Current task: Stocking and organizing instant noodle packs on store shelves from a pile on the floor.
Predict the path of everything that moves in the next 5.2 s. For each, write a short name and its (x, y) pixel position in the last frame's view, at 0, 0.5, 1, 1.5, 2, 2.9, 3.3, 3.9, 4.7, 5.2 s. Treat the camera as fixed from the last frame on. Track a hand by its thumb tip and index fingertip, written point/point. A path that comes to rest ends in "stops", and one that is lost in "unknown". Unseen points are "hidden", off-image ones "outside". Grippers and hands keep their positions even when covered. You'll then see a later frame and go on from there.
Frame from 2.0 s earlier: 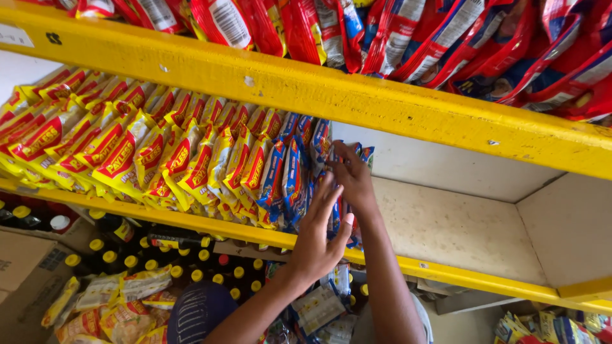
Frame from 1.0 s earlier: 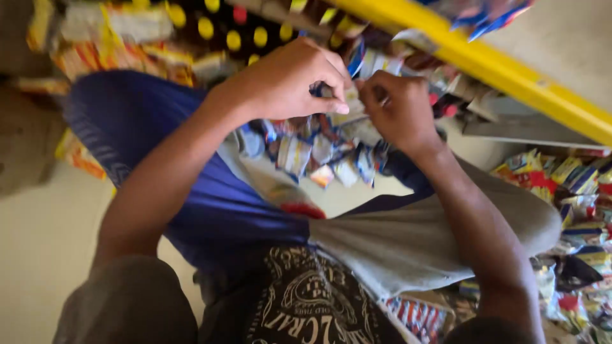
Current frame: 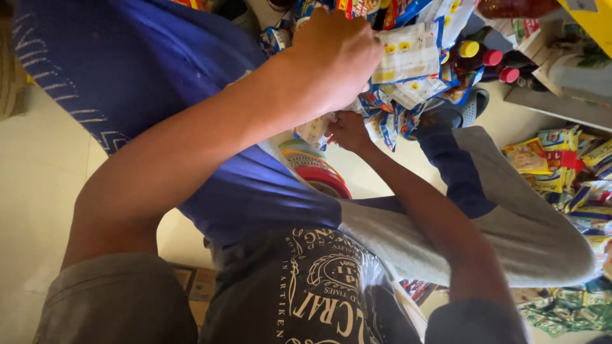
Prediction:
blue Payless instant mami noodle pack: (315, 130) (419, 79) (477, 99) (510, 63) (523, 56) (468, 53) (557, 79) (561, 76) (577, 67) outside
left hand: (357, 82)/(347, 61) (344, 92)/(341, 45) (401, 91)/(429, 66) outside outside outside outside (479, 75)/(496, 34) (485, 63)/(487, 35) (505, 44)/outside
right hand: (329, 124)/(330, 128) (435, 107)/(418, 109) (504, 102)/(473, 85) (516, 83)/(496, 101) (535, 76)/(513, 102) (425, 124)/(488, 49) (514, 101)/(536, 79) (488, 112)/(513, 76) (481, 115)/(532, 63) (502, 128)/(567, 75)

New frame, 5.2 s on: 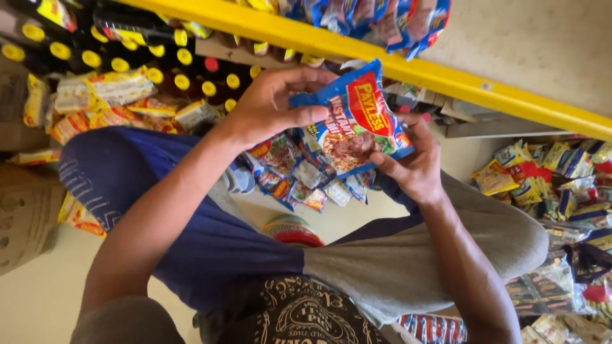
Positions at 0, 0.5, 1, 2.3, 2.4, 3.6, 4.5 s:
blue Payless instant mami noodle pack: (352, 119) (386, 101) (418, 25) outside outside outside outside
left hand: (324, 116)/(337, 87) (312, 86)/(316, 72) (406, 83)/(407, 35) (378, 32)/outside (362, 11)/outside outside (363, 24)/outside
right hand: (373, 157)/(392, 118) (416, 134)/(434, 100) (493, 20)/outside outside outside outside outside

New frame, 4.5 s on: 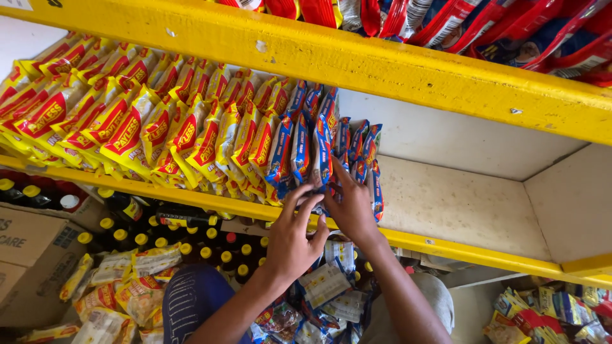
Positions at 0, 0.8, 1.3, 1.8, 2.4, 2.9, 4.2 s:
blue Payless instant mami noodle pack: (322, 155) (318, 190) stops
blue Payless instant mami noodle pack: (324, 285) (324, 285) (324, 285) (325, 283) (333, 274) (329, 273) (348, 252)
left hand: (323, 218)/(319, 193) (330, 229)/(329, 220) (318, 277)/(307, 274) (313, 301)/(299, 285) (315, 275)/(310, 262) (318, 268)/(319, 264) (324, 255)/(326, 260)
right hand: (327, 192)/(334, 155) (342, 203)/(345, 184) (341, 293)/(336, 294) (346, 289)/(347, 268) (350, 266)/(347, 270) (350, 266)/(349, 267) (385, 245)/(387, 243)

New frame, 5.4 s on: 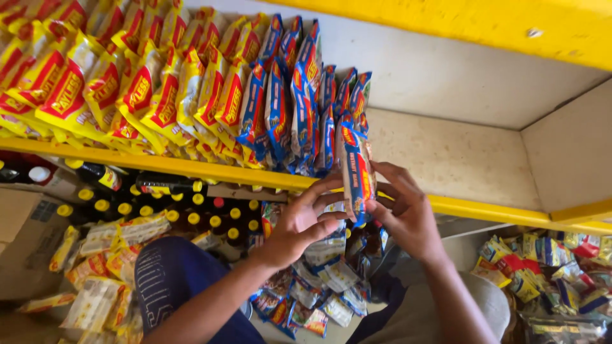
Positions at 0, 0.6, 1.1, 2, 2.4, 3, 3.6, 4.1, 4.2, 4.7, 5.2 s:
blue Payless instant mami noodle pack: (355, 172) (359, 88) (327, 61) (316, 80) stops
blue Payless instant mami noodle pack: (269, 305) (269, 305) (269, 305) (269, 305) (269, 305) (269, 305) (265, 287) (271, 267) (274, 261) (303, 210) (338, 187)
left hand: (334, 227)/(345, 183) (361, 132)/(345, 93) (335, 104)/(319, 73) (307, 207)/(303, 175) (302, 218)/(297, 213) (271, 313)/(265, 307) (253, 303)/(250, 299) (267, 269)/(259, 266) (268, 259)/(263, 260) (283, 204)/(279, 200) (314, 188)/(306, 185)
right hand: (365, 205)/(369, 165) (352, 120)/(361, 92) (329, 100)/(334, 79) (380, 146)/(380, 144) (344, 221)/(337, 217) (299, 324)/(293, 315) (280, 310)/(270, 304) (279, 281)/(280, 272) (285, 272)/(284, 259) (337, 196)/(334, 200) (380, 169)/(374, 173)

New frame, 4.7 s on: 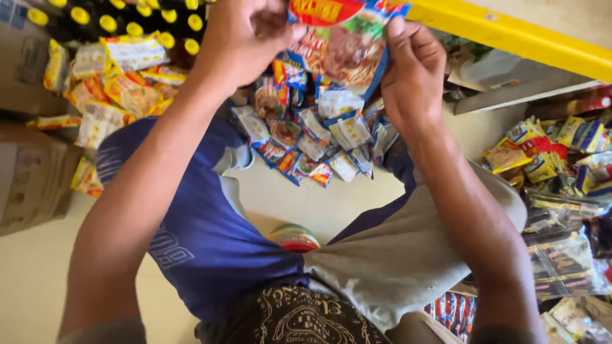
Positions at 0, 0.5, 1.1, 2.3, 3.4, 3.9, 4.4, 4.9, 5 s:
blue Payless instant mami noodle pack: (342, 43) outside outside outside outside outside outside outside outside
left hand: (300, 35)/(292, 27) outside (373, 26)/(367, 3) outside outside outside outside outside outside
right hand: (397, 28)/(389, 36) outside outside outside outside outside outside outside outside

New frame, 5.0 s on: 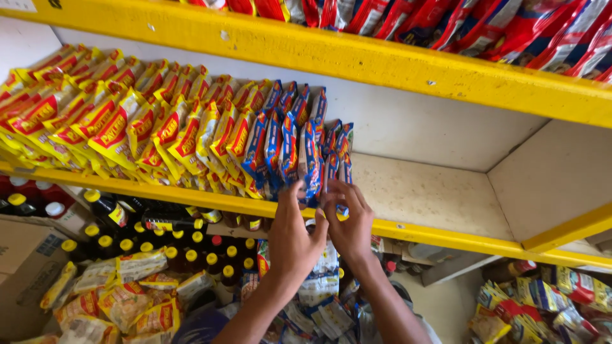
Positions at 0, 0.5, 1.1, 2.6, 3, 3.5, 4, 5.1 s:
blue Payless instant mami noodle pack: (304, 295) (304, 295) (323, 310) (309, 242) (319, 235) (317, 234) (315, 227) (322, 227)
left hand: (320, 210)/(299, 184) (307, 266)/(305, 268) (304, 314)/(298, 300) (309, 267)/(308, 252) (321, 258)/(316, 239) (319, 254)/(313, 236) (305, 235)/(310, 230) (298, 227)/(293, 229)
right hand: (327, 198)/(330, 183) (323, 260)/(332, 266) (332, 329)/(326, 316) (328, 260)/(338, 229) (322, 262)/(323, 249) (317, 257)/(317, 243) (341, 238)/(331, 235) (364, 229)/(355, 228)

